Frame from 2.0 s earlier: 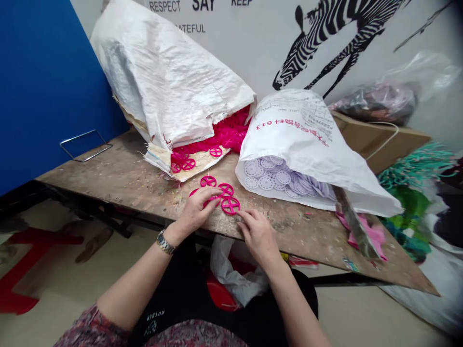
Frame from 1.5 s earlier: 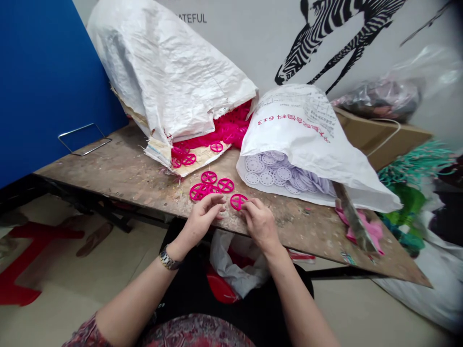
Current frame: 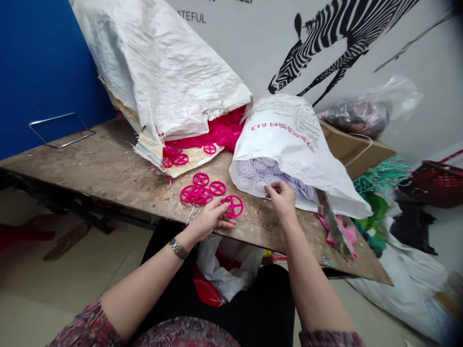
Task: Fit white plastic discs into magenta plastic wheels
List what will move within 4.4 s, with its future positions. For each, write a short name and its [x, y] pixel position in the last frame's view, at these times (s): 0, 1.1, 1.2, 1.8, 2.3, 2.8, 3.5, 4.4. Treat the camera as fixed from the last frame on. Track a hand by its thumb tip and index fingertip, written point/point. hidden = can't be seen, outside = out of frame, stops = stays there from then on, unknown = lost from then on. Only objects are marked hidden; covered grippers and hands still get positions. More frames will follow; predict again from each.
magenta plastic wheel: [232, 206] [247, 225] [248, 226] [246, 226] [252, 236] [250, 259] hidden hidden
magenta plastic wheel: [217, 188] [217, 188] [217, 188] [217, 188] [217, 188] [226, 194] [244, 205] [232, 205]
white perforated plastic disc: [268, 196] [246, 235] [246, 236] [246, 231] [252, 241] [249, 266] hidden hidden
left hand: [232, 204]/[233, 200] [246, 230]/[248, 232] [246, 230]/[247, 234] [247, 237]/[250, 222] [252, 246]/[256, 228] [231, 200]/[227, 188] [249, 210]/[246, 201] [230, 198]/[234, 201]
right hand: [265, 184]/[269, 188] [251, 230]/[248, 229] [252, 232]/[249, 234] [250, 237]/[250, 227] [257, 238]/[256, 237] [253, 260]/[253, 252] [261, 212]/[257, 211] [251, 180]/[256, 185]

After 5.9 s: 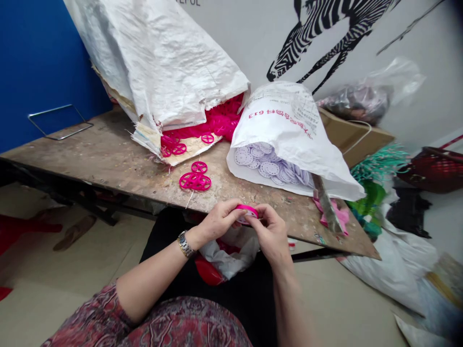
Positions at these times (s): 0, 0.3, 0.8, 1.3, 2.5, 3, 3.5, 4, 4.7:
magenta plastic wheel: [247, 209] [246, 210] [249, 212] [245, 236] hidden hidden hidden hidden hidden
magenta plastic wheel: [188, 181] [188, 181] [188, 181] [188, 181] [238, 187] [234, 186] [234, 189] [242, 206] [248, 209]
white perforated plastic disc: [245, 217] [245, 217] [248, 217] [244, 241] hidden hidden hidden hidden hidden
white perforated plastic disc: hidden hidden hidden hidden hidden hidden [252, 191] [244, 209] [248, 214]
left hand: [247, 210]/[247, 216] [248, 210]/[249, 214] [247, 217]/[252, 212] [216, 191]/[217, 177] [240, 191]/[239, 183] [236, 185]/[237, 183] [230, 182]/[238, 185] [240, 197]/[248, 202] [250, 213]/[249, 212]
right hand: [247, 215]/[250, 216] [247, 213]/[251, 214] [254, 211]/[251, 215] [247, 235]/[245, 239] [270, 183]/[269, 177] [273, 171]/[269, 168] [257, 191]/[252, 190] [249, 207]/[248, 201] [253, 211]/[255, 213]

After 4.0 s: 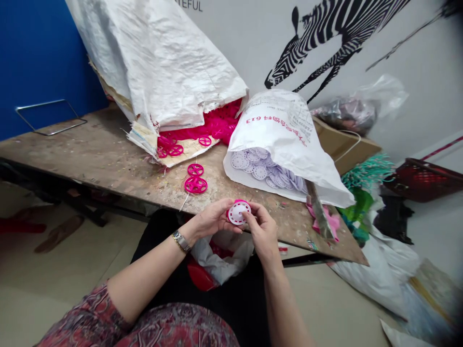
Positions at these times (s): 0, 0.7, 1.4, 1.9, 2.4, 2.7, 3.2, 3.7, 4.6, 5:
magenta plastic wheel: [238, 210] [243, 214] [245, 217] [243, 237] hidden hidden hidden hidden hidden hidden
magenta plastic wheel: [193, 184] [193, 184] [193, 184] [196, 184] [199, 184] [224, 187] [231, 190] [229, 185] [236, 209] [242, 210]
white perforated plastic disc: [239, 213] [243, 219] [244, 222] [242, 241] hidden hidden hidden hidden hidden hidden
white perforated plastic disc: hidden hidden hidden hidden hidden hidden hidden [263, 170] [241, 207] [241, 214]
left hand: [236, 202]/[243, 206] [245, 218]/[244, 217] [242, 223]/[248, 215] [220, 197]/[219, 180] [203, 190]/[200, 171] [229, 197]/[225, 175] [235, 197]/[232, 183] [232, 192]/[231, 183] [234, 200]/[243, 203] [238, 208]/[244, 210]
right hand: [244, 211]/[243, 206] [248, 216]/[250, 218] [245, 219]/[246, 220] [244, 238]/[243, 240] [241, 246]/[238, 239] [247, 232]/[243, 228] [264, 178]/[266, 174] [260, 171]/[264, 168] [243, 207]/[248, 200] [242, 215]/[247, 214]

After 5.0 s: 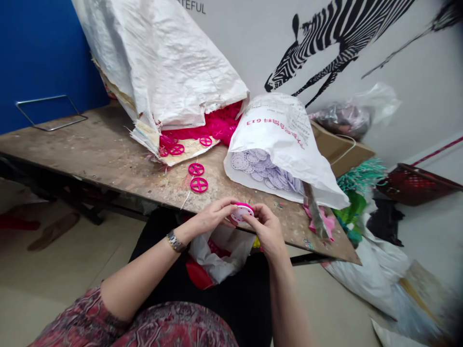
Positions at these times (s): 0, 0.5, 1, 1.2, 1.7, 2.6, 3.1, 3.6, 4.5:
magenta plastic wheel: [243, 208] [244, 216] [245, 212] [247, 215] [244, 234] hidden hidden hidden hidden
magenta plastic wheel: [199, 185] [199, 185] [199, 185] [199, 185] [211, 191] [236, 203] [226, 190] [223, 187] [228, 194]
white perforated plastic disc: [242, 213] [243, 223] [245, 216] [247, 219] [243, 239] hidden hidden hidden hidden
left hand: [239, 206]/[244, 208] [244, 216]/[242, 224] [244, 218]/[246, 210] [244, 220]/[247, 217] [216, 195]/[214, 182] [237, 212]/[244, 191] [227, 189]/[228, 185] [224, 187]/[224, 183] [231, 197]/[232, 190]
right hand: [243, 213]/[247, 213] [242, 220]/[246, 223] [246, 217]/[248, 213] [247, 220]/[248, 216] [246, 239]/[243, 234] [239, 199]/[241, 197] [239, 171]/[239, 173] [236, 165]/[239, 159] [238, 194]/[237, 190]

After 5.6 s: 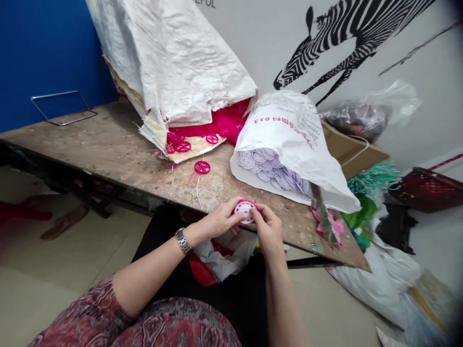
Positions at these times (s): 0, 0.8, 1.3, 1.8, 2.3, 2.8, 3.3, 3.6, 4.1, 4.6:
magenta plastic wheel: [202, 168] [202, 168] [207, 167] [227, 181] [230, 187] [227, 185] [237, 206] [240, 209] [246, 209] [247, 210]
white perforated plastic disc: hidden hidden hidden hidden hidden [267, 179] [245, 203] [241, 210] [245, 215] [247, 215]
left hand: [248, 215]/[251, 207] [247, 220]/[253, 203] [213, 173]/[207, 161] [236, 185]/[231, 168] [232, 177]/[231, 180] [223, 174]/[228, 179] [238, 191]/[247, 199] [241, 196]/[247, 202] [248, 211]/[251, 214] [249, 215]/[252, 214]
right hand: [250, 207]/[248, 209] [251, 218]/[251, 212] [248, 245]/[247, 237] [261, 213]/[257, 211] [267, 180]/[265, 176] [267, 179]/[264, 180] [249, 202]/[249, 202] [246, 210]/[247, 203] [248, 212]/[247, 210] [250, 212]/[250, 213]

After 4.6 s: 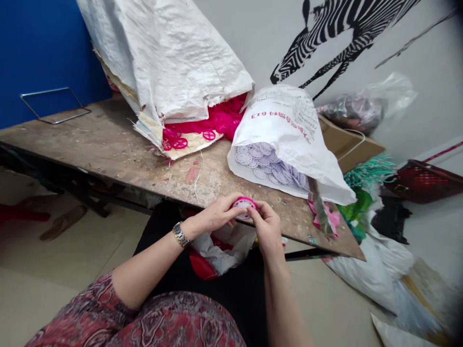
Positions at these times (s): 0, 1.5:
left hand: [247, 208]/[250, 207] [228, 191]/[233, 186]
right hand: [248, 206]/[248, 207] [253, 239]/[250, 233]

